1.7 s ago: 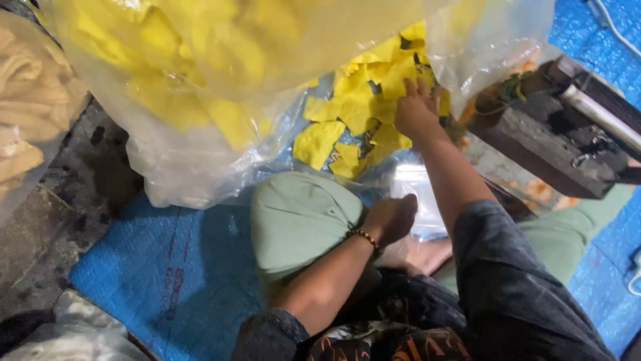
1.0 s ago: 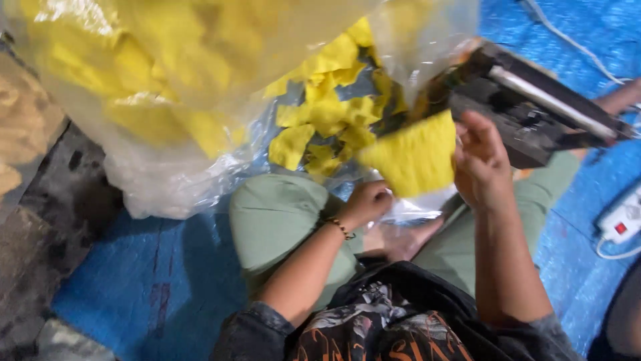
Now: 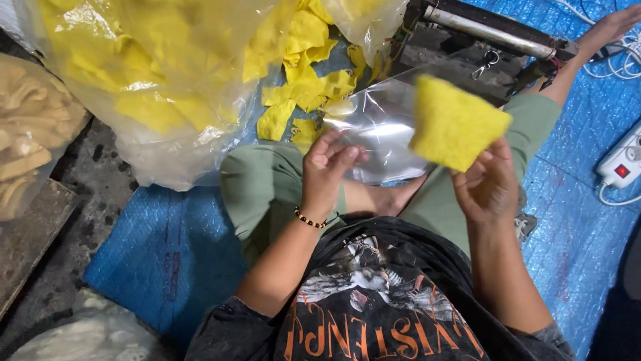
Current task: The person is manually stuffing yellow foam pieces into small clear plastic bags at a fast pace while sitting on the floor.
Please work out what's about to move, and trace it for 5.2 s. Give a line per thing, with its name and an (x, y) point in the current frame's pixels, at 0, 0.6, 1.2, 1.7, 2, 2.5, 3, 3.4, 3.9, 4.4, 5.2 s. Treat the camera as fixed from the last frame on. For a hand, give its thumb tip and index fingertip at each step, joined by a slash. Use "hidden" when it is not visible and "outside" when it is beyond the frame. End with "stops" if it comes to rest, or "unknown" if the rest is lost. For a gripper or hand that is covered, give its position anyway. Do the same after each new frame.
large yellow square piece: (456, 123) (427, 201) (411, 196) (382, 156) (372, 170) (334, 187) (309, 196) (316, 194) (346, 220) (354, 236) (351, 251)
long yellow piece: hidden hidden hidden hidden hidden (307, 69) (307, 72) (345, 73) (413, 129) (365, 200) (368, 224)
small clear plastic bag: (376, 118) (385, 156) (377, 162) (375, 153) (374, 167) (335, 169) (317, 171) (323, 174) (355, 204) (366, 207) (370, 230)
left hand: (355, 152)/(347, 129) (350, 169)/(351, 145) (360, 161)/(375, 167) (382, 180)/(402, 158) (372, 179)/(385, 142) (326, 197)/(331, 163) (276, 178)/(307, 166) (295, 189)/(320, 163) (337, 217)/(351, 181) (357, 213)/(360, 183) (367, 216)/(376, 182)
right hand: (483, 155)/(490, 124) (477, 215)/(471, 214) (458, 215)/(447, 207) (405, 185)/(398, 172) (382, 199)/(387, 189) (363, 119)/(357, 114) (326, 91)/(332, 80) (392, 56)/(391, 61) (434, 100)/(432, 102) (379, 170)/(375, 170) (403, 216)/(398, 202)

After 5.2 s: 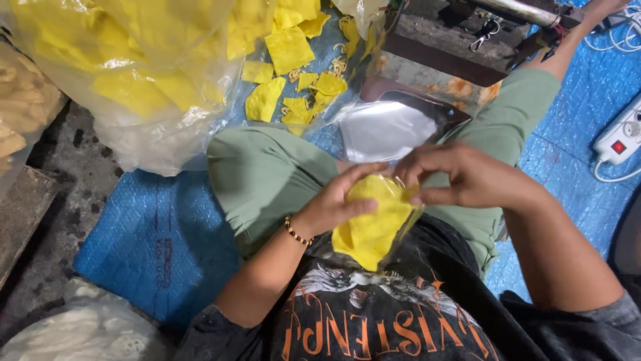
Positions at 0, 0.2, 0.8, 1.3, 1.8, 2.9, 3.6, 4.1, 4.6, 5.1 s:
large yellow square piece: (359, 241) (361, 237) (367, 227) (373, 217) (376, 189) hidden hidden hidden hidden hidden
long yellow piece: (379, 214) (388, 211) (378, 221) (390, 187) (391, 169) (460, 71) (454, 67) (430, 125) (387, 157) (615, 54)
small clear plastic bag: (379, 219) (388, 218) (379, 224) (383, 195) (387, 172) (457, 72) (451, 70) (417, 135) (377, 157) (594, 69)
left hand: (376, 204)/(384, 168) (374, 230)/(377, 179) (372, 204)/(389, 177) (365, 181)/(380, 142) (350, 139)/(364, 140) (440, 10)/(441, 15) (437, 0)/(437, 6) (420, 101)/(425, 99) (358, 112)/(354, 97) (339, 128)/(353, 124)
right hand: (413, 204)/(409, 190) (442, 208)/(430, 200) (419, 201)/(415, 198) (440, 158)/(434, 152) (449, 153)/(447, 152) (529, 41)/(528, 43) (527, 41)/(523, 44) (448, 99)/(441, 103) (390, 186)/(404, 144) (564, 146)/(565, 121)

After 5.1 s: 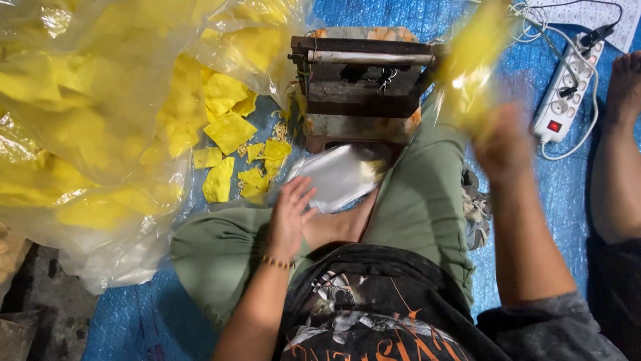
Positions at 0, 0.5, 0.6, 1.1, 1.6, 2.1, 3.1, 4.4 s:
tapered yellow piece: (218, 180) (218, 180) (218, 180) (218, 180) (218, 180) (223, 179) (287, 246) (259, 208)
small clear plastic bag: hidden (325, 173) (327, 174) (314, 149) (226, 227) (170, 255) (286, 240) (257, 195)
left hand: (287, 188)/(302, 177) (328, 197)/(317, 178) (332, 192)/(326, 175) (309, 210)/(264, 186) (182, 277)/(153, 270) (138, 307)/(117, 295) (283, 248)/(281, 220) (257, 213)/(250, 193)
right hand: (478, 140)/(473, 118) (386, 186)/(381, 170) (374, 191)/(371, 170) (340, 166)/(328, 166) (269, 168)/(268, 160) (228, 175)/(232, 160) (312, 253)/(292, 244) (231, 128)/(227, 117)

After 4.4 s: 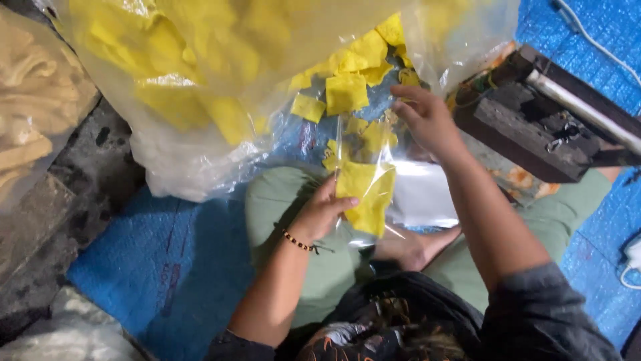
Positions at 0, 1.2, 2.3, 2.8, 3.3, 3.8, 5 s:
tapered yellow piece: (365, 196) (376, 214) (413, 313) hidden hidden hidden hidden
small clear plastic bag: (365, 180) (375, 198) (439, 287) (434, 286) (442, 310) (457, 282) (496, 253)
wide yellow piece: (361, 53) (430, 106) (433, 271) (425, 277) (429, 299) (439, 272) (474, 244)
left hand: (358, 199)/(354, 174) (355, 206)/(363, 175) (417, 287)/(420, 256) (413, 320)/(414, 264) (460, 291)/(465, 251) (458, 261)/(470, 234) (471, 224)/(472, 223)
right hand: (396, 108)/(393, 93) (474, 106)/(483, 87) (493, 261)/(461, 243) (467, 263)/(454, 247) (476, 266)/(474, 263) (514, 255)/(503, 248) (539, 266)/(543, 267)

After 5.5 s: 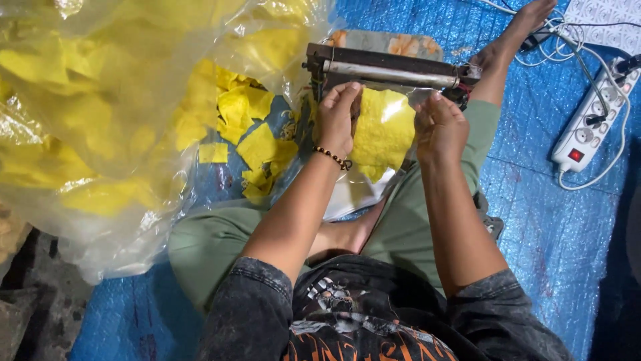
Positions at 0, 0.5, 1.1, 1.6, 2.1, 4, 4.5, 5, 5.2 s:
small clear plastic bag: (385, 130) (383, 126) (372, 156) (344, 249) (323, 272) hidden hidden hidden hidden
wide yellow piece: (382, 132) (381, 129) (368, 159) (343, 250) (326, 273) hidden hidden hidden hidden
left hand: (356, 86)/(357, 87) (351, 80)/(353, 84) (341, 128)/(342, 128) (295, 225)/(300, 223) (299, 269)/(297, 243) unknown
right hand: (439, 96)/(438, 98) (438, 95)/(438, 97) (419, 124)/(424, 114) (381, 212)/(375, 209) (345, 299)/(346, 265) (451, 251)/(467, 223) (458, 244)/(471, 230) (471, 245)/(474, 232) (476, 218)/(483, 206)

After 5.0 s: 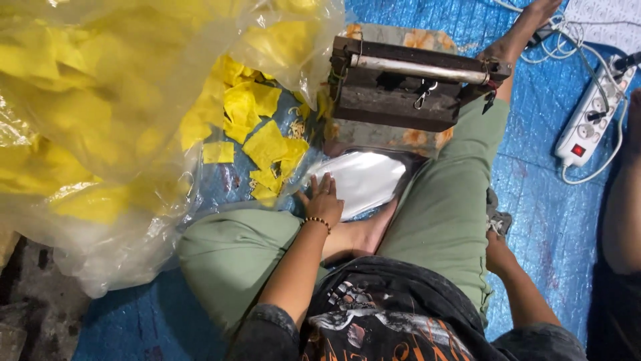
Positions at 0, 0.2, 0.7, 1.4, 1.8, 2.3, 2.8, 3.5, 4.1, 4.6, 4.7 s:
small yellow square piece: (265, 145) (265, 145) (265, 145) (265, 145) (261, 146) (314, 175) (387, 203) (348, 238) (296, 257) (298, 219) (299, 220)
small clear plastic bag: (351, 183) (354, 180) (358, 197) (265, 218) (245, 229) (266, 232) (342, 212) (347, 229) (305, 240) (294, 195) (298, 193)
large clear sack of yellow pieces: (110, 105) (110, 105) (110, 105) (110, 105) (110, 105) (110, 105) (110, 105) (110, 105) (110, 105) (94, 138) (94, 136)
left hand: (341, 199)/(333, 179) (347, 192)/(357, 179) (359, 241)/(323, 188) (232, 253)/(239, 251) (225, 246)/(197, 226) (236, 239)/(231, 221) (319, 216)/(328, 209) (338, 235)/(346, 213) (335, 255)/(275, 214) (289, 231)/(293, 218) (292, 228)/(293, 214)
right hand: (482, 247)/(485, 234) (492, 221)/(498, 209) (381, 203)/(379, 203) (299, 170)/(299, 155) (276, 162)/(265, 144) (333, 179)/(329, 146) (402, 210)/(413, 181) (362, 244)/(369, 235) (313, 226)/(319, 229) (269, 30)/outside (266, 27)/outside

